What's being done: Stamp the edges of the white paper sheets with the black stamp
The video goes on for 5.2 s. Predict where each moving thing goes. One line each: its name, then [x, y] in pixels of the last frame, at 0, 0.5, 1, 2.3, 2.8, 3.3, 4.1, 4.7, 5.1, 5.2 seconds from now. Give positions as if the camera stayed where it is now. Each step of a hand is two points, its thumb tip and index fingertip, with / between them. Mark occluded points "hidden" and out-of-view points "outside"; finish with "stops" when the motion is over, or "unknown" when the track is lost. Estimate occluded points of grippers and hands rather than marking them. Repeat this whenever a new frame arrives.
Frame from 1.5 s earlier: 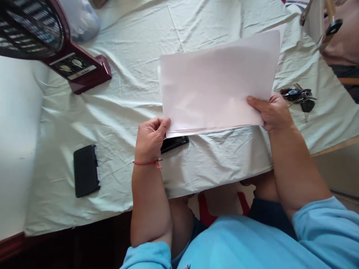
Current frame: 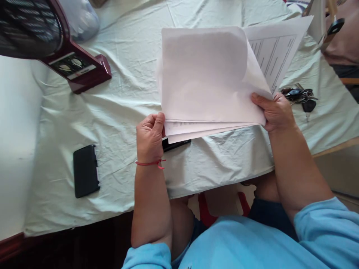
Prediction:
stack of white paper sheets: [219, 81] [219, 82] [219, 82] [211, 62] [209, 97] [210, 78] [205, 96] [209, 98] [208, 86] [213, 82]
left hand: [168, 108]/[162, 126] [163, 109]/[158, 129] [166, 107]/[163, 122] [165, 112]/[153, 111] [163, 110]/[152, 106] [165, 109]/[162, 113] [175, 118]/[161, 115] [175, 121]/[167, 120] [174, 115]/[172, 122] [171, 111]/[169, 122]
right hand: [246, 94]/[252, 93] [244, 97]/[250, 96] [245, 98]/[251, 94] [249, 101]/[251, 91] [242, 108]/[246, 101] [249, 99]/[245, 91] [233, 114]/[240, 102] [233, 114]/[241, 102] [237, 108]/[241, 102] [239, 107]/[243, 98]

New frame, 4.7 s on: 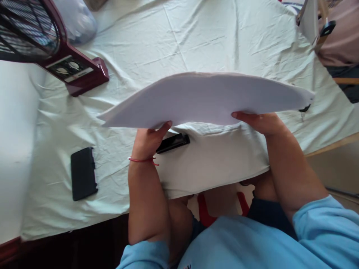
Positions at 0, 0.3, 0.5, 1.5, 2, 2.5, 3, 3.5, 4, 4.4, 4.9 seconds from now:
stack of white paper sheets: [205, 99] [204, 88] [209, 84] [218, 96] [223, 100] [224, 103] [224, 99] [224, 82] [220, 85] [221, 85] [221, 82]
left hand: [172, 122]/[164, 121] [171, 116]/[169, 124] [167, 113]/[166, 123] [176, 130]/[174, 127] [174, 125]/[173, 126] [183, 137]/[183, 135] [186, 141]/[185, 142] [174, 114]/[170, 119] [177, 119]/[169, 127] [176, 117]/[166, 128] [162, 104]/[163, 125]
right hand: [229, 115]/[237, 103] [232, 109]/[237, 103] [234, 108]/[239, 99] [237, 111]/[242, 105] [242, 112]/[246, 107] [244, 112]/[249, 107] [243, 109]/[248, 105] [244, 101]/[251, 94] [240, 97]/[246, 97] [242, 97]/[249, 94] [243, 95]/[248, 94]

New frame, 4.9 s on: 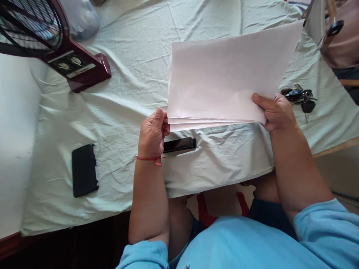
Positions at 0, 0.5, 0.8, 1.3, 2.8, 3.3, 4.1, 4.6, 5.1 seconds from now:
stack of white paper sheets: [226, 80] [225, 80] [223, 81] [223, 79] [210, 65] [205, 89] [219, 108] [216, 99] [205, 93]
left hand: [165, 102]/[165, 123] [167, 107]/[162, 125] [171, 110]/[163, 118] [160, 106]/[161, 121] [163, 110]/[151, 111] [167, 114]/[154, 112] [166, 116]/[166, 115] [176, 118]/[172, 114] [176, 118]/[172, 111]
right hand: [248, 94]/[252, 93] [247, 95]/[251, 93] [245, 96]/[249, 94] [244, 97]/[251, 94] [242, 103]/[251, 90] [240, 106]/[252, 90] [234, 114]/[239, 109] [234, 112]/[241, 105] [232, 114]/[239, 105]

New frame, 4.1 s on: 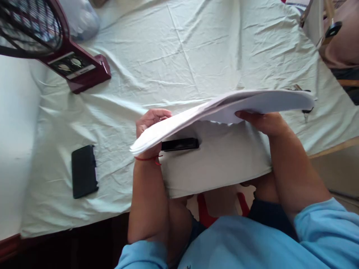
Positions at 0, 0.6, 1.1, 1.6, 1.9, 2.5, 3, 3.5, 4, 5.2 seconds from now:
stack of white paper sheets: [219, 108] [216, 100] [205, 94] [219, 66] [218, 84] [224, 97] [229, 103] [231, 105] [234, 93] [209, 97]
left hand: [166, 117]/[166, 115] [176, 119]/[172, 114] [176, 119]/[172, 111] unknown
right hand: [234, 115]/[239, 109] [234, 112]/[241, 105] [232, 114]/[238, 106] [244, 99]/[246, 91] [240, 103]/[244, 101] [244, 111]/[247, 108] [251, 113]/[256, 113] [254, 115]/[259, 114] [254, 106]/[261, 104] [231, 97]/[236, 101]

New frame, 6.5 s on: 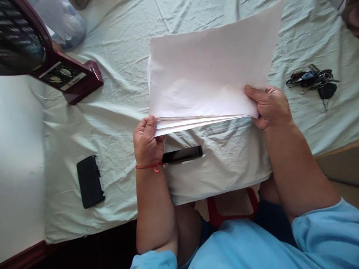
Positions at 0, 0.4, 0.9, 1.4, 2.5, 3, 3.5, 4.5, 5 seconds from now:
stack of white paper sheets: [210, 77] [209, 77] [206, 73] [204, 70] [189, 68] [199, 99] [193, 89] [195, 82] [193, 82]
left hand: [158, 111]/[155, 123] [155, 111]/[155, 124] [153, 112]/[150, 124] [148, 110]/[151, 116] [150, 124]/[136, 124] unknown
right hand: [238, 84]/[245, 86] [237, 86]/[243, 85] [238, 85]/[241, 86] [237, 84]/[241, 86] [232, 101]/[237, 91] [231, 105]/[237, 90] unknown

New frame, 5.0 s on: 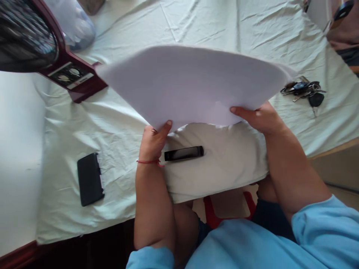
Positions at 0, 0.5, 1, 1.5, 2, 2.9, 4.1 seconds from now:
stack of white paper sheets: [197, 86] [218, 92] [232, 102] [239, 99] [238, 99] [237, 105] [233, 97]
black stapler (stamp): [184, 154] [184, 154] [184, 154] [184, 154] [184, 146] [180, 146] [182, 149]
left hand: [175, 120]/[169, 120] [181, 128]/[175, 126] [184, 135]/[181, 126] [189, 133]/[184, 129] [187, 154]/[185, 147] [188, 143]/[183, 144] unknown
right hand: [230, 109]/[236, 102] [238, 107]/[242, 103] [252, 114]/[257, 111] [261, 115]/[266, 109] [260, 117]/[267, 111] [261, 118]/[265, 112] [253, 108]/[259, 101]

